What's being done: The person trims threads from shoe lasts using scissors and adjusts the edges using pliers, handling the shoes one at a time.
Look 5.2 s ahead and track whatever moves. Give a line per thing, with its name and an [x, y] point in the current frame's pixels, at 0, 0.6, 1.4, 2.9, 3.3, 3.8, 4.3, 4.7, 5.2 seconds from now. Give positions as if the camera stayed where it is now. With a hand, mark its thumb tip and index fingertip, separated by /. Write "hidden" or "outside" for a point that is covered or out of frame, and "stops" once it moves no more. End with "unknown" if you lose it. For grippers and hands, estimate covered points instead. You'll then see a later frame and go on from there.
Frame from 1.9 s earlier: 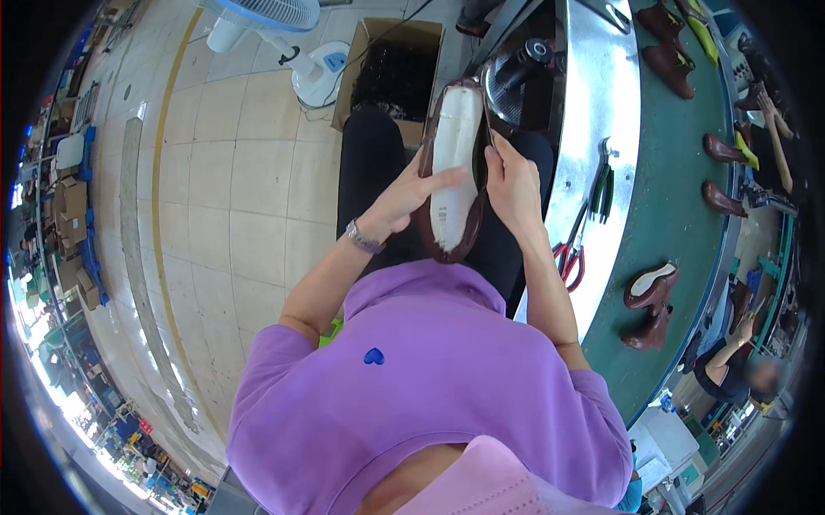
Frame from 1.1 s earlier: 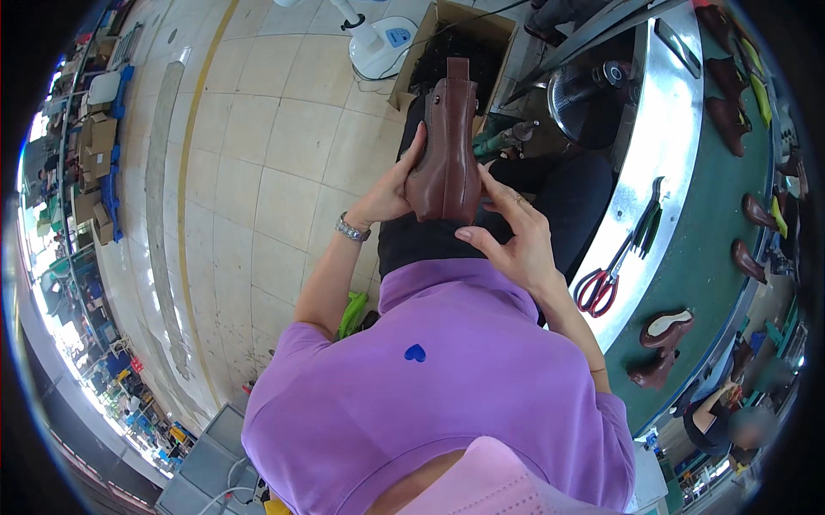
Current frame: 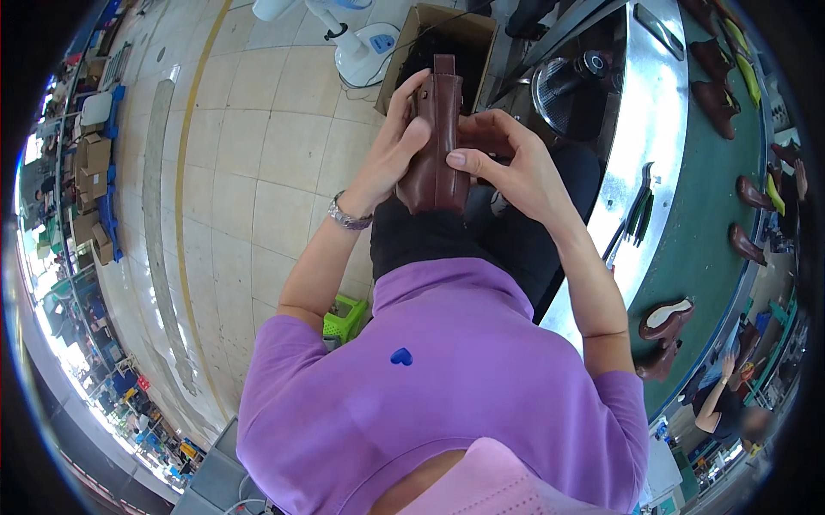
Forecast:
brown leather boot on a last: [434, 144] [430, 118] [480, 163] [511, 178] [509, 174] [507, 174] [505, 170] [506, 170] [541, 158]
green-handled lasting pliers: [641, 203] [641, 203] [649, 170] [542, 115] [524, 146] [495, 159] [484, 226] [481, 235] [593, 209]
left hand: [436, 137]/[422, 81] [421, 186]/[408, 118] [502, 138]/[490, 130] [518, 146]/[510, 122] [511, 169]/[505, 129] [491, 179]/[484, 153] [499, 239]/[506, 221] [489, 252]/[498, 232] [541, 244]/[552, 211]
right hand: [452, 163]/[464, 135] [493, 151]/[494, 120] [641, 173]/[634, 164] [561, 148]/[527, 102] [535, 166]/[504, 121] [533, 189]/[488, 138] [515, 242]/[460, 212] [513, 251]/[470, 222] [585, 236]/[605, 185]

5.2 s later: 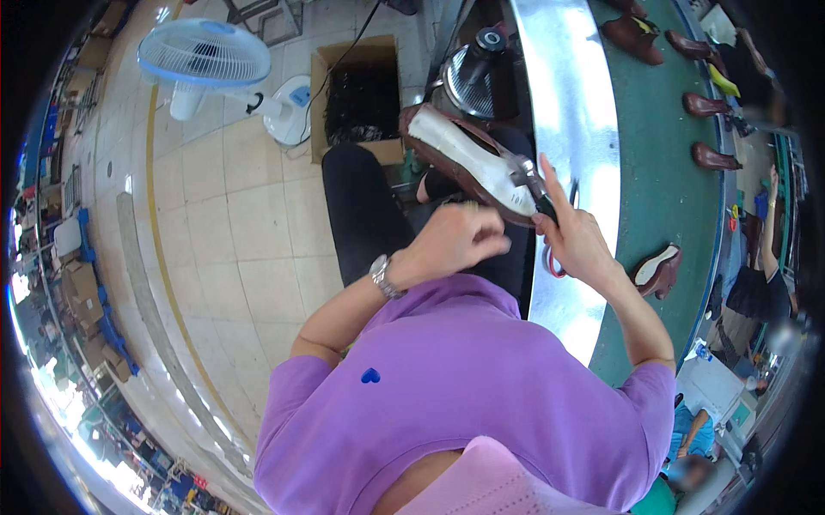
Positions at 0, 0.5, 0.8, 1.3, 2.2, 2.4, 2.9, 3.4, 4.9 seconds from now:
brown leather boot on a last: [469, 165] [486, 127] [480, 134] [485, 139] [481, 135] [484, 135] [485, 127] [485, 126] [483, 120]
green-handled lasting pliers: [538, 192] [550, 164] [536, 172] [535, 154] [549, 133] [561, 125] [528, 109] [519, 113] [461, 109]
left hand: [499, 246]/[498, 210] [513, 113]/[496, 103] [476, 166]/[487, 95] [479, 163]/[489, 118] [495, 160]/[497, 119] [498, 163]/[500, 122] [496, 155]/[497, 117] [467, 155]/[471, 112] [444, 162]/[420, 102]
right hand: [540, 222]/[539, 165] [534, 186]/[536, 149] [517, 169]/[514, 131] [530, 179]/[528, 138] [544, 148]/[547, 107] [546, 140]/[558, 100] [529, 145]/[530, 92] [516, 146]/[514, 88] [479, 143]/[466, 86]

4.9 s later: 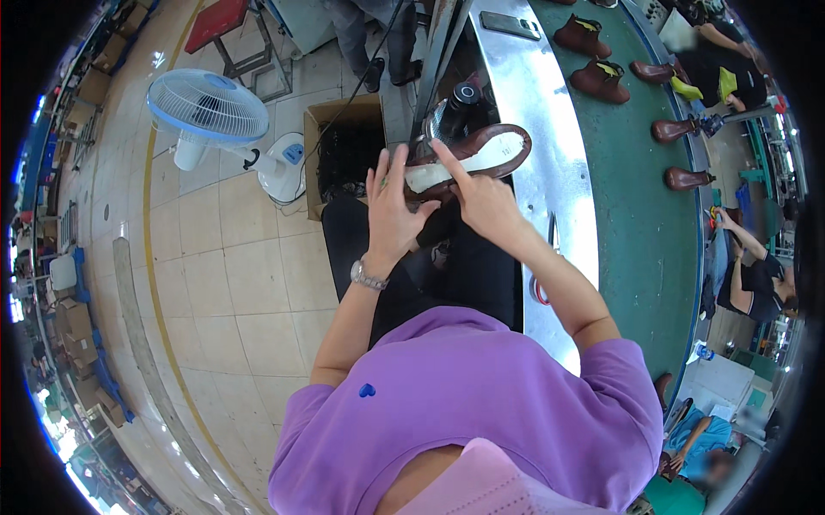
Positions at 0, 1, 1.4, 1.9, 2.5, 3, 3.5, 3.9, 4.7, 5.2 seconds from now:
brown leather boot on a last: [462, 164] [430, 233] [418, 199] [412, 202] [610, 203] [646, 235] stops
brown leather boot on a last: [599, 82] [599, 82] [599, 82] [599, 82] [599, 82] [599, 82] [600, 101] [599, 177] [464, 239] [377, 242]
green-handled lasting pliers: [442, 154] [521, 205] [544, 181] [551, 185] stops
left hand: [431, 206]/[407, 153] [434, 220]/[425, 206] [433, 261]/[390, 181] [424, 269]/[390, 192] [489, 276]/[504, 229] [470, 283]/[491, 253] [472, 277]/[498, 250] [505, 255]/[500, 168] [439, 286]/[423, 201] [366, 263]/[358, 235]
right hand: [461, 186]/[445, 136] [514, 221]/[515, 175] [543, 199]/[546, 171] [437, 272]/[441, 202] [597, 217]/[620, 216] [576, 103]/[596, 95] [599, 99]/[598, 103] [611, 113]/[615, 135] [477, 163]/[467, 175] [511, 203]/[499, 198]

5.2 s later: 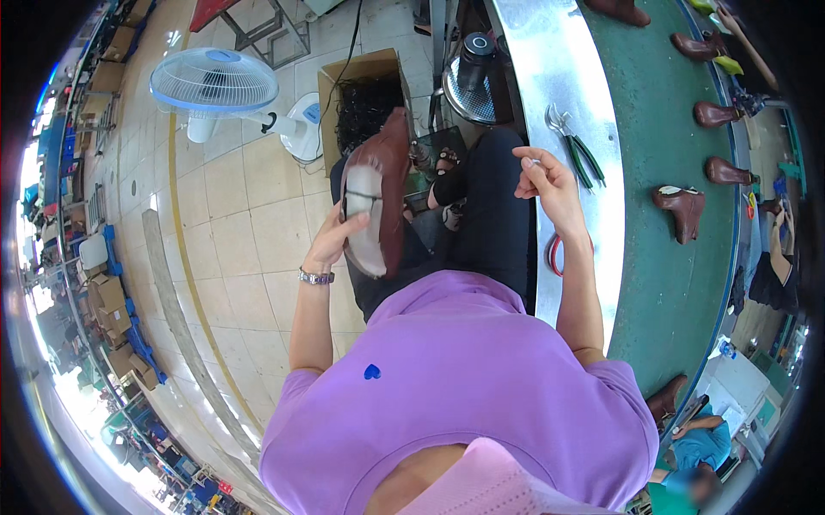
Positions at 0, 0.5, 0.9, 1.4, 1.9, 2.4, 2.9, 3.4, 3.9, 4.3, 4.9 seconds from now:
brown leather boot on a last: [375, 200] [417, 194] [419, 194] [417, 194] [425, 193] [428, 192] [434, 191] [437, 192] [433, 193] stops
green-handled lasting pliers: [574, 145] [574, 145] [574, 145] [571, 136] [569, 129] [570, 136] [570, 136] [570, 136] [570, 136] [570, 136] [569, 128]
red-handled scissors: [556, 251] [556, 251] [556, 251] [556, 251] [556, 251] [556, 251] [534, 231] [459, 212] [545, 230] [553, 219] [553, 219]
black thread: [363, 197] [409, 145] [410, 143] [417, 146] [420, 145] [412, 147] [422, 146] [421, 143] [425, 142] [410, 147] hidden
left hand: [369, 221]/[366, 192] [412, 170]/[417, 167] [395, 187]/[401, 200] [406, 135]/[393, 109] [405, 131]/[402, 111] [417, 185]/[381, 153] [430, 202]/[401, 175] [427, 199]/[404, 175] [430, 161]/[411, 132] [406, 157]/[401, 151] [344, 111]/[330, 101]
right hand: [525, 159]/[513, 153] [437, 185]/[451, 147] [455, 183]/[453, 150] [533, 126]/[538, 108] [572, 147]/[577, 123] [585, 219]/[597, 221] [552, 245]/[528, 242] [478, 188]/[474, 242] [539, 226]/[550, 237] [590, 200]/[602, 192] [569, 136]/[564, 130]

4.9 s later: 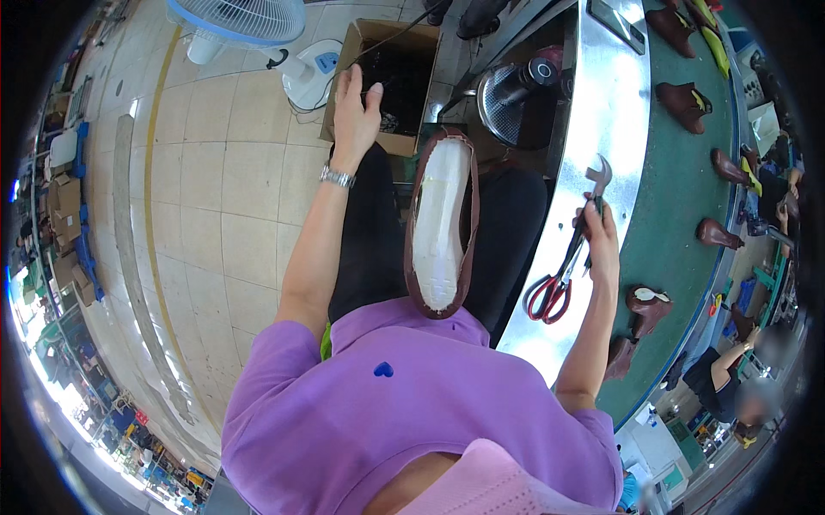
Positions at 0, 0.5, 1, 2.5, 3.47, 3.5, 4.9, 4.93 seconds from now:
brown leather boot on a last: [441, 221] [451, 227] [448, 224] [444, 217] [570, 211] [572, 211] [380, 199] [383, 200]
green-handled lasting pliers: [596, 203] [499, 203] [511, 203] [518, 153] [623, 261] [625, 261] [585, 301] [587, 300]
left hand: [379, 86]/[367, 69] [446, 156]/[454, 137] [444, 160]/[459, 147] [454, 231]/[442, 177] [519, 265]/[575, 181] [525, 263]/[578, 179] [399, 146]/[400, 130] [408, 145]/[408, 129]
right hand: [591, 209]/[586, 197] [499, 220]/[492, 188] [515, 223]/[509, 182] [506, 189]/[511, 129] [534, 281]/[601, 239] [539, 280]/[606, 237] [567, 308]/[609, 287] [567, 308]/[610, 285]

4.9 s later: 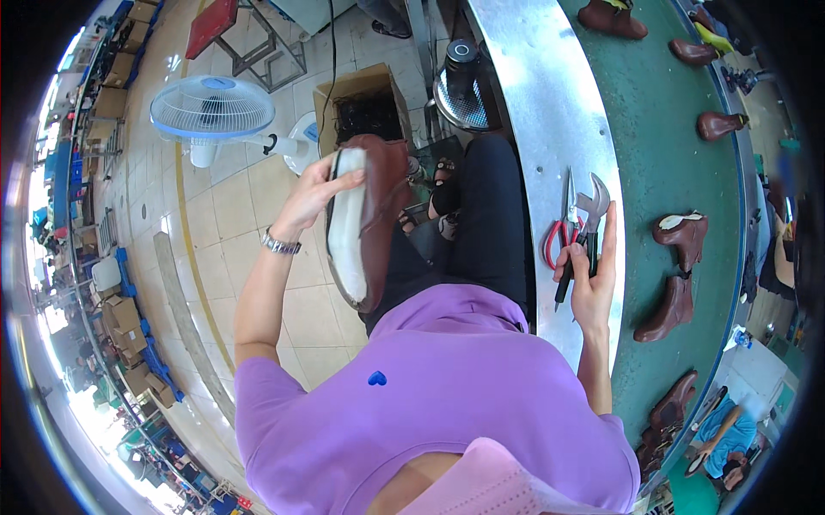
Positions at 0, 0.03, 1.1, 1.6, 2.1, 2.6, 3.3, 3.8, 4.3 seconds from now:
brown leather boot on a last: [365, 219] [368, 219] [439, 202] [447, 202] [437, 206] [438, 204] [438, 205] [442, 198] [460, 183]
green-handled lasting pliers: [586, 229] [587, 227] [450, 225] [418, 150] [415, 155] [418, 185] [419, 216] [430, 251] [491, 212]
left hand: [361, 172]/[362, 161] [367, 168]/[367, 157] [416, 219]/[414, 194] [427, 179]/[422, 153] [424, 187]/[416, 153] [431, 214]/[421, 168] [422, 235]/[423, 195] [453, 263]/[444, 218] [497, 279]/[485, 266]
right hand: [578, 248]/[611, 207] [577, 246]/[611, 204] [483, 242]/[435, 210] [448, 177]/[392, 147] [460, 169]/[401, 149] [465, 197]/[406, 179] [459, 230]/[403, 212] [480, 245]/[417, 247] [517, 228]/[482, 187]

